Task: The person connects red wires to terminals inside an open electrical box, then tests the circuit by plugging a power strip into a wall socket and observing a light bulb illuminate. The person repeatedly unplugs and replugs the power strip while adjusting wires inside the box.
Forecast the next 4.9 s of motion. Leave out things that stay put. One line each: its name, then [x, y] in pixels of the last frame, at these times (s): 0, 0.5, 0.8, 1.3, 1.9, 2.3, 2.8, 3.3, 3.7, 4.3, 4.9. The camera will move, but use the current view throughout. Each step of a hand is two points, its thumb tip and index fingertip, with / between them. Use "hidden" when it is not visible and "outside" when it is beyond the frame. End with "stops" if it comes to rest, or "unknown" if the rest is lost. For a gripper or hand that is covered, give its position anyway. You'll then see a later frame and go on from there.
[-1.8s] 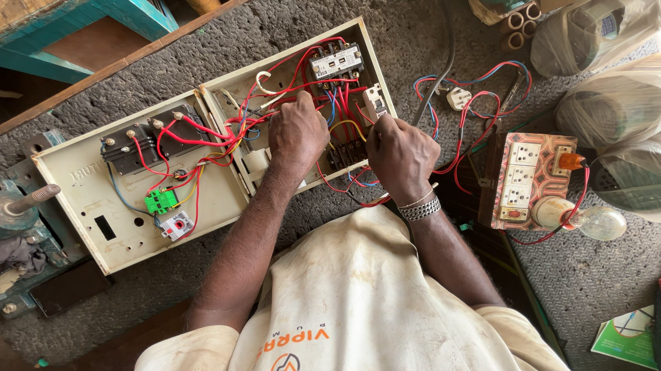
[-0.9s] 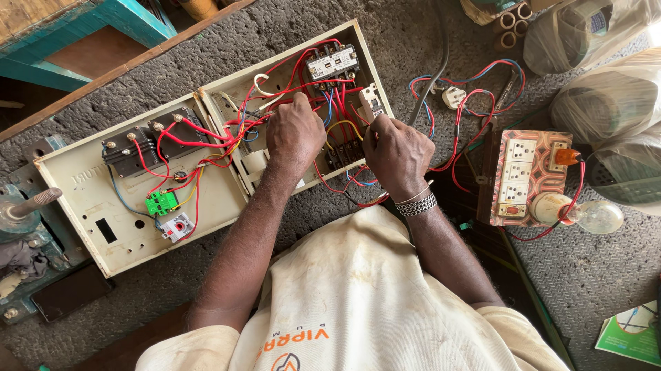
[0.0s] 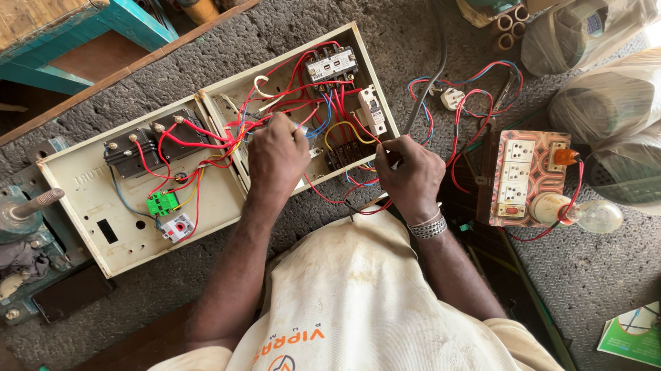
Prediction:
red test lead with orange plug: [372, 211] [391, 225] [399, 238] [408, 248] [389, 237] [398, 211] [451, 188] [493, 177] [488, 178] [436, 184] [435, 174]
left hand: [297, 128]/[292, 134] [299, 168]/[300, 169] [337, 201]/[339, 199] [366, 253]/[363, 247] [329, 255]/[329, 258] [346, 254]/[347, 257] [388, 240]/[391, 243] [418, 238]/[420, 240] [412, 240]/[413, 244] [374, 240]/[379, 243] [358, 217]/[363, 221]
right hand: [378, 146]/[386, 149] [417, 174]/[416, 165] [431, 213]/[427, 210] [385, 262]/[384, 255] [371, 262]/[372, 259] [382, 244]/[382, 245] [441, 234]/[445, 234] [479, 230]/[482, 230] [473, 231]/[479, 233] [418, 229]/[425, 229] [409, 211]/[416, 214]

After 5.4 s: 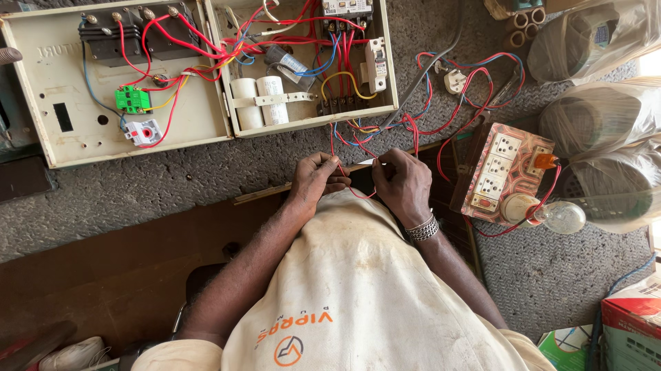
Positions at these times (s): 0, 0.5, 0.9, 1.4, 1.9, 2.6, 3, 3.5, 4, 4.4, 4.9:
red test lead with orange plug: [415, 132] [411, 134] [411, 134] [410, 132] [411, 132] [405, 132] [402, 128] [400, 130] [398, 137] [396, 137] [386, 134]
left hand: [335, 158]/[338, 166] [337, 154]/[339, 160] [337, 154]/[340, 160] [338, 153]/[339, 161] [337, 151]/[338, 158] [337, 149]/[339, 155] [336, 150]/[340, 157] [337, 150]/[339, 156] [337, 149]/[339, 156] [338, 151]/[340, 156] [262, 165]/[267, 174]
right hand: [375, 161]/[384, 164] [372, 162]/[379, 164] [375, 164]/[382, 164] [376, 162]/[384, 163] [376, 163]/[384, 163] [364, 155]/[372, 155] [362, 150]/[370, 151] [351, 153]/[358, 150] [340, 172]/[344, 162] [340, 169]/[342, 161] [342, 167]/[338, 163]

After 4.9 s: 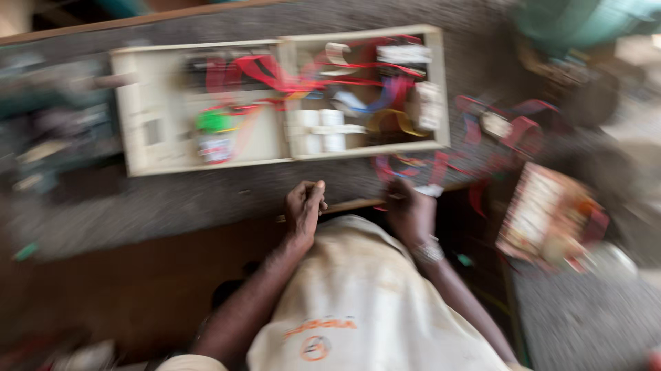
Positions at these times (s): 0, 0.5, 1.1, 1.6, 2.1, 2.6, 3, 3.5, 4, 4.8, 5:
red test lead with orange plug: [438, 168] [428, 172] [431, 175] [437, 176] [439, 177] [440, 178] [442, 177] [445, 179] [465, 159] [454, 88] [449, 83]
left hand: [320, 185]/[322, 194] [173, 169]/[199, 156] [178, 165]/[203, 153] [182, 165]/[209, 156] [184, 167]/[214, 156] [185, 169]/[214, 156] [184, 171]/[214, 158] [186, 174]/[218, 161] [191, 174]/[220, 161] [205, 179]/[235, 170] [204, 181]/[233, 173]
right hand: [393, 194]/[390, 190] [374, 195]/[380, 190] [378, 197]/[381, 194] [384, 194]/[390, 191] [386, 197]/[391, 191] [390, 195]/[394, 188] [396, 190]/[398, 185] [397, 193]/[399, 188] [441, 202]/[447, 189] [411, 117]/[412, 113] [402, 118]/[406, 116]

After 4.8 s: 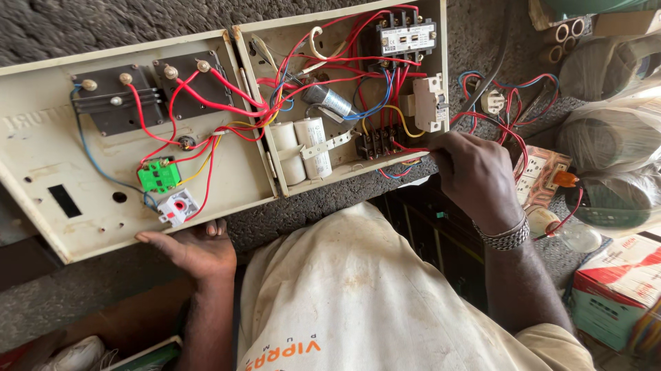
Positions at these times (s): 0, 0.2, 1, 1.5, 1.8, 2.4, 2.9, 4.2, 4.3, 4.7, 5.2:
red test lead with orange plug: [496, 124] [487, 111] [494, 83] [496, 85] [492, 82] [490, 87] [492, 87] [515, 91] stops
right hand: [432, 151]/[434, 146] [417, 147]/[421, 144] [421, 149]/[400, 140] [401, 146]/[397, 142] [404, 144]/[395, 138] [401, 144]/[391, 136] [399, 146]/[390, 137] [402, 150]/[403, 147] stops

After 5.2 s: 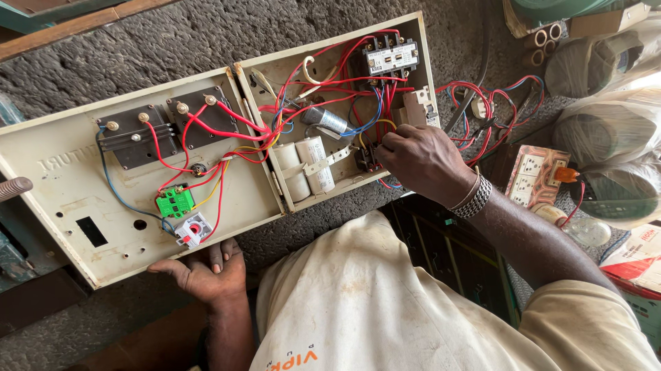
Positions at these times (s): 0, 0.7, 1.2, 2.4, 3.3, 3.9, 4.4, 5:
red test lead with orange plug: [483, 98] [481, 98] [475, 98] [460, 89] [501, 101] [646, 127] [567, 173] [544, 182]
left hand: [148, 268]/[178, 222] [151, 266]/[185, 223] [149, 270]/[178, 226] [142, 276]/[173, 229] [139, 268]/[173, 216] [140, 251]/[183, 225] [453, 228]/[460, 211] [507, 222]/[502, 222]
right hand: [389, 162]/[391, 159] [388, 162]/[390, 157] [388, 161]/[385, 153] [384, 160]/[373, 145] [444, 147]/[427, 140] outside [573, 207]/[570, 202] [514, 247]/[524, 241]

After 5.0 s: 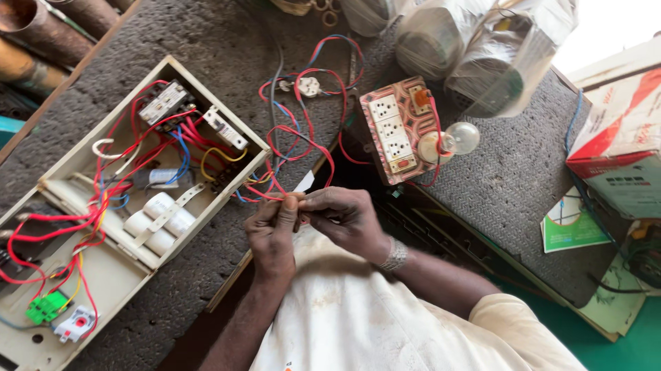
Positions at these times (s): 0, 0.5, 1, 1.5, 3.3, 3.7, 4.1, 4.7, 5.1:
red test lead with orange plug: [294, 149] [303, 159] [273, 173] [252, 178] [535, 179] [568, 124] [606, 82] stops
white three-pin plug with wires: [308, 87] [308, 87] [308, 87] [308, 87] hidden [307, 89] [329, 99] [331, 68] [364, 105]
left hand: [292, 199]/[302, 198] [274, 204]/[284, 203] [245, 219]/[256, 216] [241, 213]/[252, 212] [305, 90]/[306, 66] [296, 86]/[300, 74] [338, 104]/[331, 85] [339, 78]/[335, 53] [374, 115]/[373, 92]
right hand: [305, 217]/[304, 208] [407, 108]/[432, 103] [406, 101]/[423, 98] [391, 89]/[399, 96] [582, 144]/[591, 141] [539, 154]/[545, 153] [424, 178]/[450, 152] [412, 174]/[440, 154] [411, 173]/[441, 154]

